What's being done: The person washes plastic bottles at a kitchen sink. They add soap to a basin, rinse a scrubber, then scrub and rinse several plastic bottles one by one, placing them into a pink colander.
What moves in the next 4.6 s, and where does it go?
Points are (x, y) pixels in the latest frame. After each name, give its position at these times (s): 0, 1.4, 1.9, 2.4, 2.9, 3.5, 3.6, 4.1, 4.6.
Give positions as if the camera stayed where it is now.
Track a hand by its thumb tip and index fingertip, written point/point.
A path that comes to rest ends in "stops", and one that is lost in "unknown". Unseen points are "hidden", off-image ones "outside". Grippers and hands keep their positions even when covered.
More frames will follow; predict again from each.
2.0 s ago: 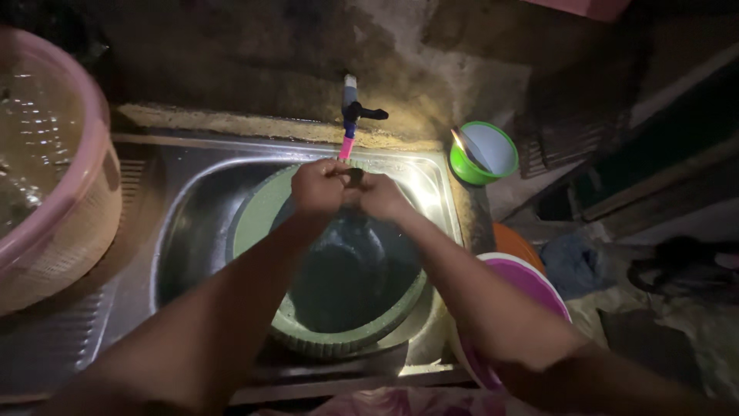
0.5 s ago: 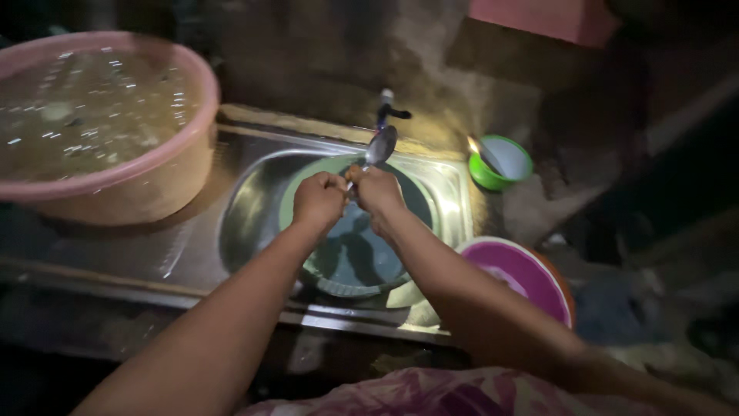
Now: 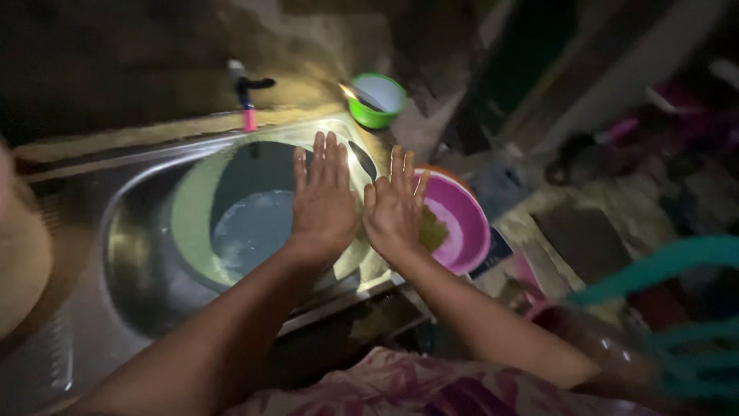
left hand: (356, 190)/(340, 141) (541, 333)/(552, 292) (535, 338)/(530, 293) (534, 319)/(532, 281) (510, 250)/(500, 210) (376, 220)/(357, 182) (353, 222)/(333, 180) (246, 237)/(210, 196) (128, 281)/(90, 244)
right hand: (371, 190)/(379, 196) (553, 365)/(555, 367) (514, 350)/(515, 346) (520, 327)/(517, 325) (506, 238)/(509, 215) (370, 214)/(371, 190) (350, 214)/(350, 191) (243, 230)/(237, 202) (172, 269)/(165, 236)

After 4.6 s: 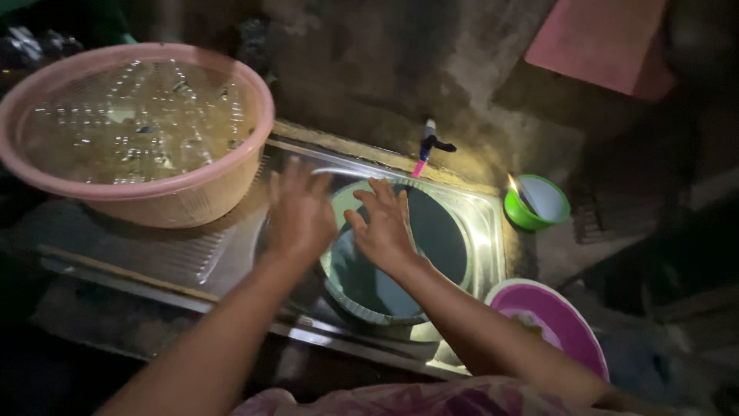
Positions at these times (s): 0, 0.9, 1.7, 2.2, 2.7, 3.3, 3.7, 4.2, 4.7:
green scrubber: (527, 327) (527, 327) (527, 327) (527, 327) (527, 327) (527, 327) (527, 327) (499, 332) (489, 291)
clear plastic bottle: hidden hidden (37, 71) (76, 186) (158, 237) (336, 255) (402, 282) (404, 282) (400, 275)
left hand: (326, 206)/(325, 172) (170, 155)/(158, 113) (77, 88)/outside (27, 109)/outside (116, 157)/(114, 185) (327, 216)/(336, 230) (396, 248)/(406, 265) (404, 251)/(402, 263) (400, 244)/(403, 260)
right hand: (349, 215)/(356, 194) (351, 223)/(364, 203) (135, 154)/(160, 126) (52, 158)/(74, 133) (155, 159)/(162, 166) (371, 216)/(372, 224) (490, 270)/(492, 262) (498, 325)/(508, 334) (475, 303)/(503, 279)

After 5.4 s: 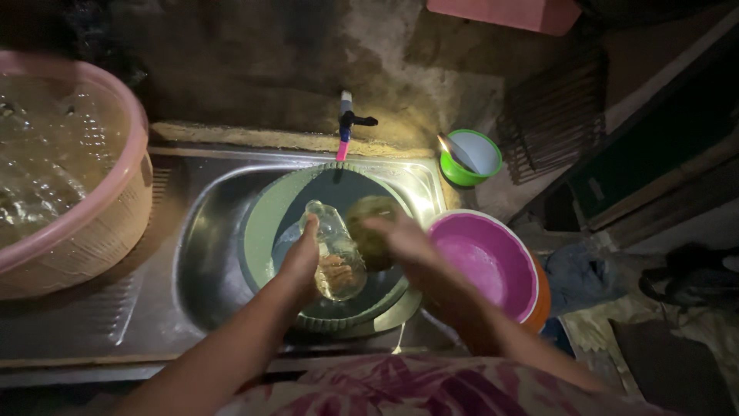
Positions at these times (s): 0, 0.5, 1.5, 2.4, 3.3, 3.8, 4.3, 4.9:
green scrubber: (372, 226) (313, 224) (325, 198) (302, 197) (342, 178) (311, 176) (309, 192) (348, 182)
clear plastic bottle: (334, 252) (300, 243) (319, 249) (312, 246) (326, 242) (315, 244) (313, 255) (314, 242)
left hand: (309, 217)/(333, 235) (276, 210)/(292, 224) (291, 211)/(316, 228) (302, 198)/(321, 211) (339, 207)/(343, 206) (325, 242)/(323, 201) (317, 214)/(322, 207) (336, 218)/(342, 203)
right hand: (366, 222)/(364, 219) (302, 222)/(307, 216) (321, 191)/(319, 191) (289, 203)/(301, 190) (348, 168)/(329, 179) (306, 183)/(306, 176) (300, 197)/(306, 191) (343, 168)/(340, 175)

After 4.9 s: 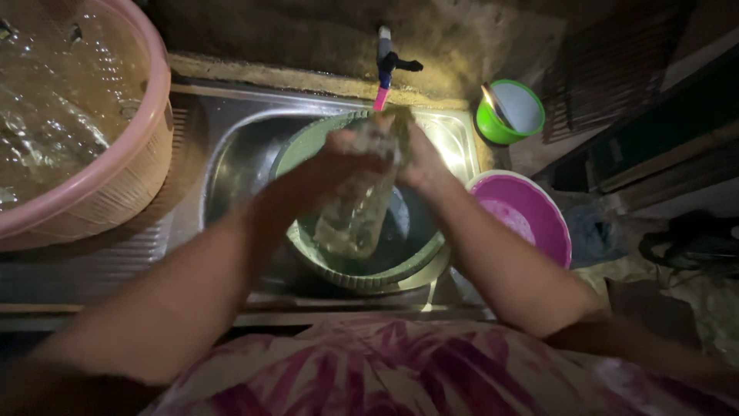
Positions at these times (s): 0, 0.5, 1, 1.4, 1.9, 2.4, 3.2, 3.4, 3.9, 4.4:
green scrubber: (396, 129) (415, 65) (406, 82) (405, 78) (387, 82) (367, 88) (393, 83) (371, 116) (373, 123) (408, 83)
clear plastic bottle: (359, 194) (386, 121) (375, 137) (372, 137) (363, 155) (362, 159) (369, 159) (348, 140) (352, 153) (384, 144)
left hand: (388, 169)/(387, 153) (394, 56)/(384, 69) (374, 65)/(369, 82) (370, 73)/(356, 85) (365, 81)/(369, 95) (353, 65)/(365, 89) (367, 73)/(369, 99) (348, 52)/(349, 81) (365, 86)/(381, 109) (376, 91)/(399, 117)
right hand: (385, 112)/(381, 120) (417, 45)/(395, 51) (405, 60)/(389, 65) (401, 50)/(384, 60) (378, 69)/(366, 70) (359, 72)/(361, 68) (383, 68)/(373, 68) (359, 112)/(368, 99) (364, 130)/(379, 85) (392, 70)/(381, 72)

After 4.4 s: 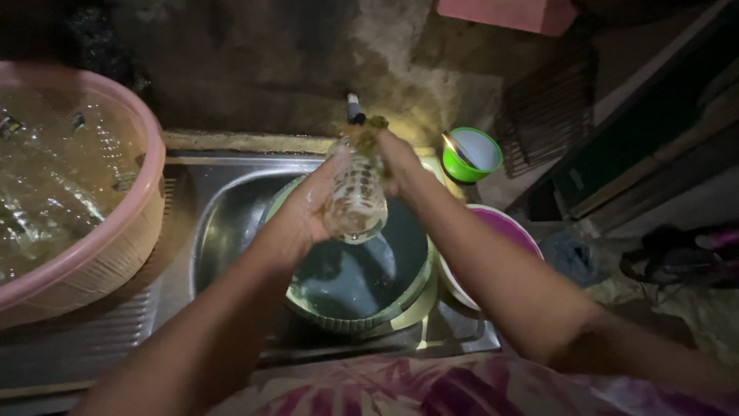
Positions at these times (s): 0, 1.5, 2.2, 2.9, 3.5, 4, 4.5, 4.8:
green scrubber: (369, 139) (371, 149) (332, 191) (374, 160) (384, 175) (396, 185) (378, 204) (379, 232)
clear plastic bottle: (356, 192) (363, 219) (316, 204) (347, 223) (323, 225) (324, 249) (339, 239) (336, 274)
left hand: (342, 148)/(365, 168) (363, 162)/(375, 183) (320, 160)/(336, 165) (371, 191)/(345, 164) (357, 217)/(331, 153) (367, 224)/(348, 184) (347, 234)/(340, 198) (331, 219)/(318, 193)
right hand: (354, 130)/(345, 133) (363, 141)/(353, 150) (328, 211)/(320, 158) (353, 149)/(356, 158) (361, 169)/(362, 157) (373, 181)/(360, 168) (361, 193)/(372, 188) (367, 207)/(383, 212)

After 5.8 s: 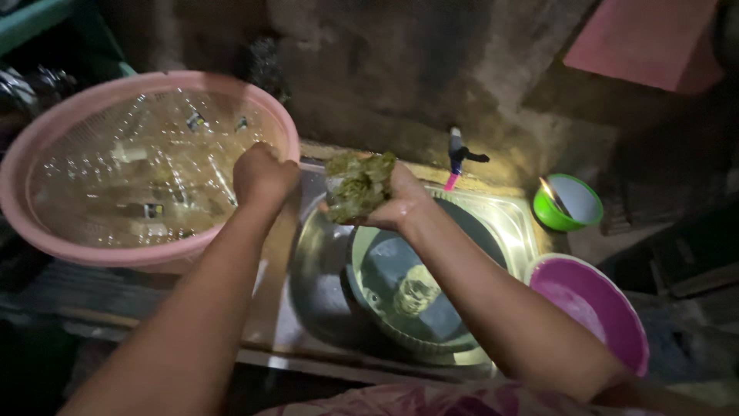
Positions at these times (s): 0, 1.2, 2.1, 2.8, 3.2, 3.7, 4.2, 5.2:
green scrubber: (359, 186) (290, 145) (313, 130) (351, 205) (333, 187) (322, 183) (320, 202) (367, 179)
clear plastic bottle: hidden hidden (312, 188) (344, 251) (332, 236) (323, 227) (311, 214) (347, 228)
left hand: (291, 164)/(278, 154) (265, 146)/(220, 135) (292, 146)/(325, 172) (333, 217)/(351, 234) (325, 202)/(346, 220) (313, 192)/(339, 203) (307, 178)/(328, 186) (333, 210)/(365, 226)
right hand: (358, 155)/(342, 157) (292, 124)/(270, 125) (299, 130)/(300, 124) (341, 201)/(337, 200) (326, 186)/(321, 180) (314, 196)/(325, 182) (314, 196)/(324, 175) (335, 156)/(329, 167)

